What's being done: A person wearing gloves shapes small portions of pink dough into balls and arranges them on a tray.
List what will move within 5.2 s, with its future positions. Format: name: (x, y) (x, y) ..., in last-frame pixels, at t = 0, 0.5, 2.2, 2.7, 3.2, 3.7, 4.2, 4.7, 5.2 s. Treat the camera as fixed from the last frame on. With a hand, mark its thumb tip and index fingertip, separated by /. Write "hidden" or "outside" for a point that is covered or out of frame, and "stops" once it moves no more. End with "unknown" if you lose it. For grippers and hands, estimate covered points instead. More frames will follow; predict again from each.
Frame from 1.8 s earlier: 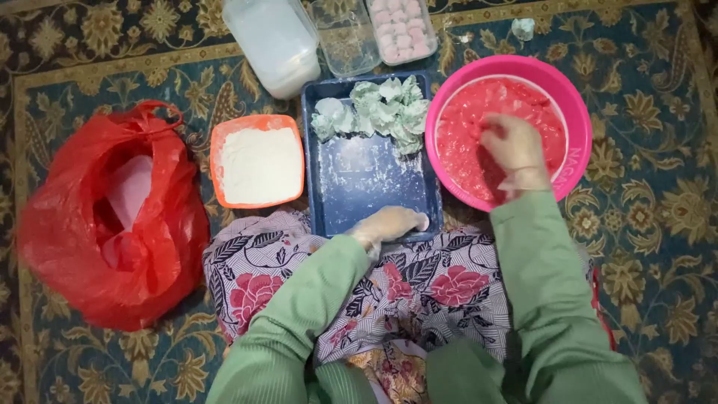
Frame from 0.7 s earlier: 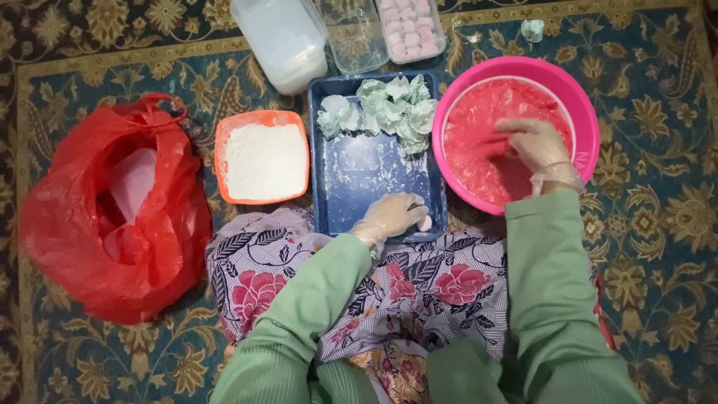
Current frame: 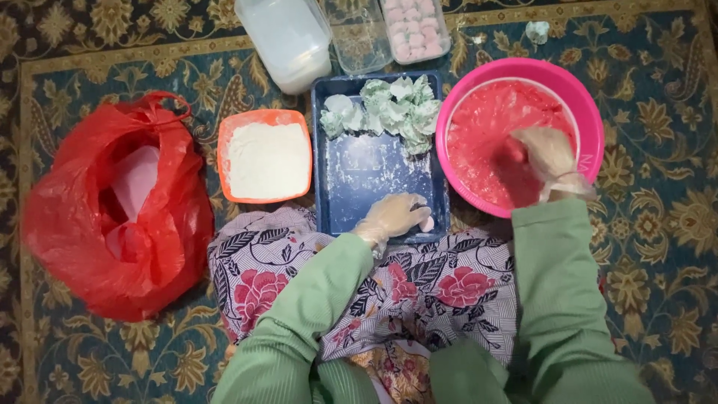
piece of pink dough: (515, 149) (525, 137) (462, 151) (410, 163) (400, 155) (402, 155) (391, 152) (407, 161) (400, 157)
left hand: (427, 213)/(425, 221) (428, 215)/(426, 210) (420, 165)/(424, 168) (417, 171)/(415, 165) (401, 152)/(403, 143) (390, 151)/(397, 148) (384, 147)/(394, 140) (409, 171)/(413, 145) (408, 162)/(408, 145)
right hand: (504, 143)/(509, 153) (533, 145)/(532, 113) (499, 140)/(473, 140) (404, 174)/(413, 161) (421, 152)/(418, 130) (406, 160)/(419, 141) (390, 173)/(384, 158) (402, 166)/(405, 152) (414, 164)/(408, 147)

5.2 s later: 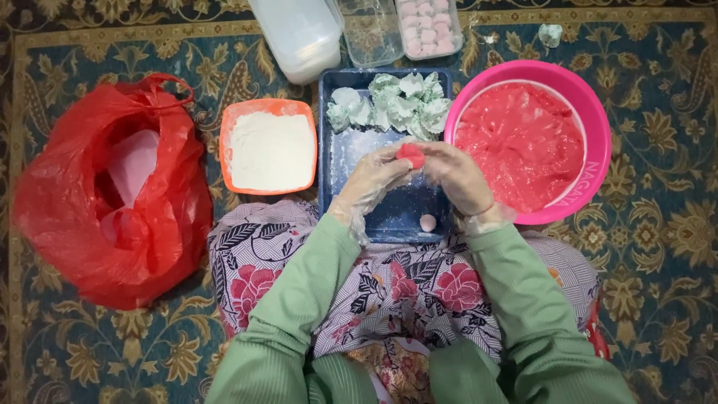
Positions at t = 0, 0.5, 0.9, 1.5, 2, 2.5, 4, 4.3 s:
left hand: (419, 162)/(419, 144) (416, 153)/(416, 158) (406, 151)/(407, 156) (405, 143)/(405, 145) (412, 145)/(419, 146) (423, 160)/(420, 157) (415, 152)/(415, 153) (412, 153)/(410, 153)
right hand: (424, 164)/(418, 146) (422, 155)/(430, 145) (410, 162)/(417, 146) (437, 146)/(442, 139) (417, 160)/(417, 146) (403, 166)/(407, 154) (398, 172)/(404, 143) (407, 169)/(412, 156)

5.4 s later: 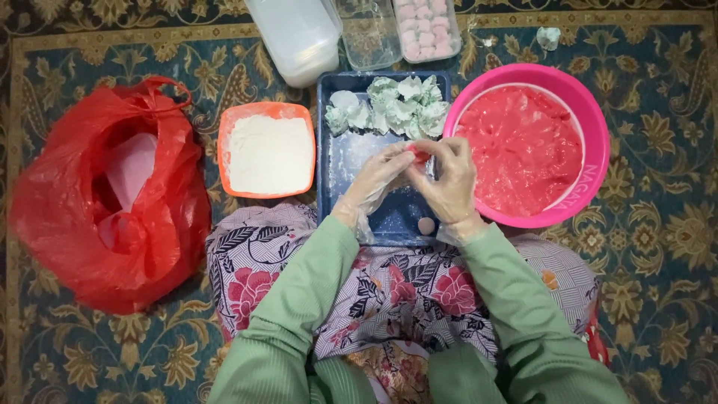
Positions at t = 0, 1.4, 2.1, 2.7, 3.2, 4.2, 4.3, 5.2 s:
piece of pink dough: (416, 155) (425, 141) (411, 157) (413, 154) (418, 141) (412, 159) stops
left hand: (414, 153)/(419, 145) (393, 141)/(397, 139) (411, 151)/(415, 150) (403, 138)/(404, 145) (395, 138)/(405, 144) (413, 154)/(408, 152) (408, 151)/(404, 148) (417, 163)/(422, 156)
right hand: (408, 163)/(417, 141) (458, 141)/(461, 129) (401, 172)/(419, 129) (424, 157)/(434, 146) (443, 138)/(451, 118) (413, 163)/(424, 151) (419, 158)/(433, 145) (406, 164)/(418, 137)

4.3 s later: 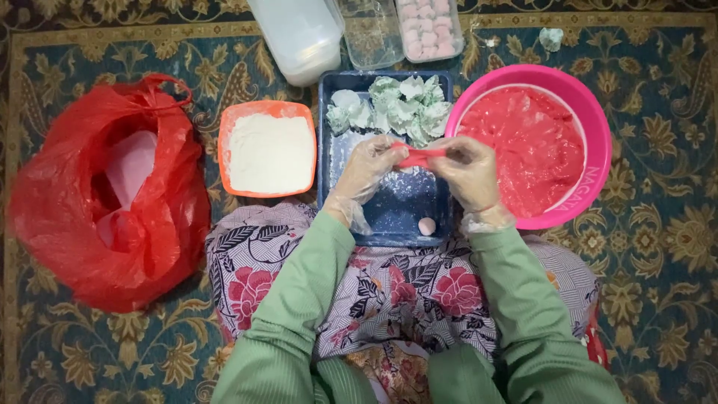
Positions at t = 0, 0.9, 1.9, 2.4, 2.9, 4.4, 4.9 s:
piece of pink dough: (416, 157) (416, 160) (421, 146) (422, 161) (412, 154) (427, 143) (435, 142)
left hand: (411, 150)/(406, 147) (419, 163)/(424, 156) (394, 135)/(396, 135) (419, 152)/(424, 153) (420, 161)/(414, 144) (400, 139)/(402, 135) (420, 165)/(427, 146)
right hand: (421, 157)/(435, 145) (408, 164)/(420, 137) (450, 141)/(457, 133) (412, 159)/(413, 145) (418, 170)/(413, 153) (455, 143)/(465, 134) (430, 154)/(455, 118)

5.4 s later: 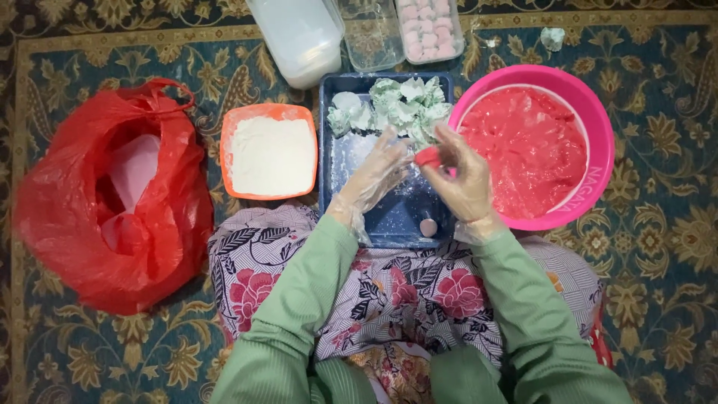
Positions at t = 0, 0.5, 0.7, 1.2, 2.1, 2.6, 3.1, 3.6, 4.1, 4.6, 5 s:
piece of pink dough: (427, 157) (409, 158) (408, 163) (386, 160) (411, 156) (412, 162) (399, 153) (421, 137) (414, 151) (410, 163) (405, 154)
left hand: (409, 145)/(399, 124) (420, 157)/(424, 148) (427, 159)/(425, 148) (374, 129)/(374, 137) (408, 146)/(415, 148) (417, 161)/(414, 154) (377, 135)/(376, 134) (409, 154)/(409, 129) (413, 150)/(417, 142) (406, 161)/(414, 157) (386, 145)/(391, 135)
right hand: (418, 167)/(433, 128) (398, 172)/(408, 145) (407, 163)/(408, 157) (397, 182)/(405, 173) (404, 168)/(425, 131) (401, 166)/(407, 154) (412, 170)/(421, 163) (447, 143)/(445, 130) (402, 169)/(426, 126) (409, 171)/(409, 160) (416, 164)/(421, 152)

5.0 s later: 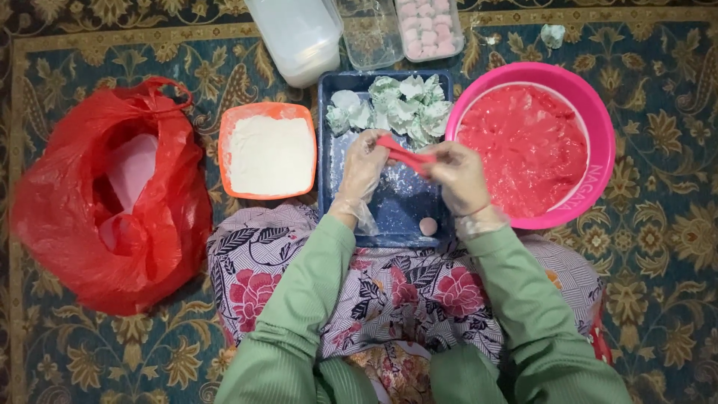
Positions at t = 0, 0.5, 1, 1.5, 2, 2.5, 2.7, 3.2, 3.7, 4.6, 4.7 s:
piece of pink dough: (405, 155) (429, 142) (415, 163) (401, 166) (411, 143) (411, 154) (416, 161) (406, 160) (417, 139) (411, 165) (408, 161)
left hand: (386, 145)/(391, 135) (411, 157)/(411, 143) (419, 158)/(421, 149) (401, 136)/(408, 149) (379, 132)/(385, 131) (408, 148)/(415, 143) (412, 149)/(419, 148) (411, 143)/(409, 145) (386, 133)/(393, 132) (415, 154)/(415, 154) (410, 148)/(410, 149)
right hand: (416, 165)/(422, 153) (455, 138)/(465, 114) (403, 170)/(411, 140) (396, 175)/(408, 162) (444, 142)/(449, 127) (401, 169)/(422, 134) (401, 166)/(413, 138) (405, 172)/(419, 158) (439, 140)/(449, 124) (408, 172)/(411, 158) (412, 171)/(412, 161)

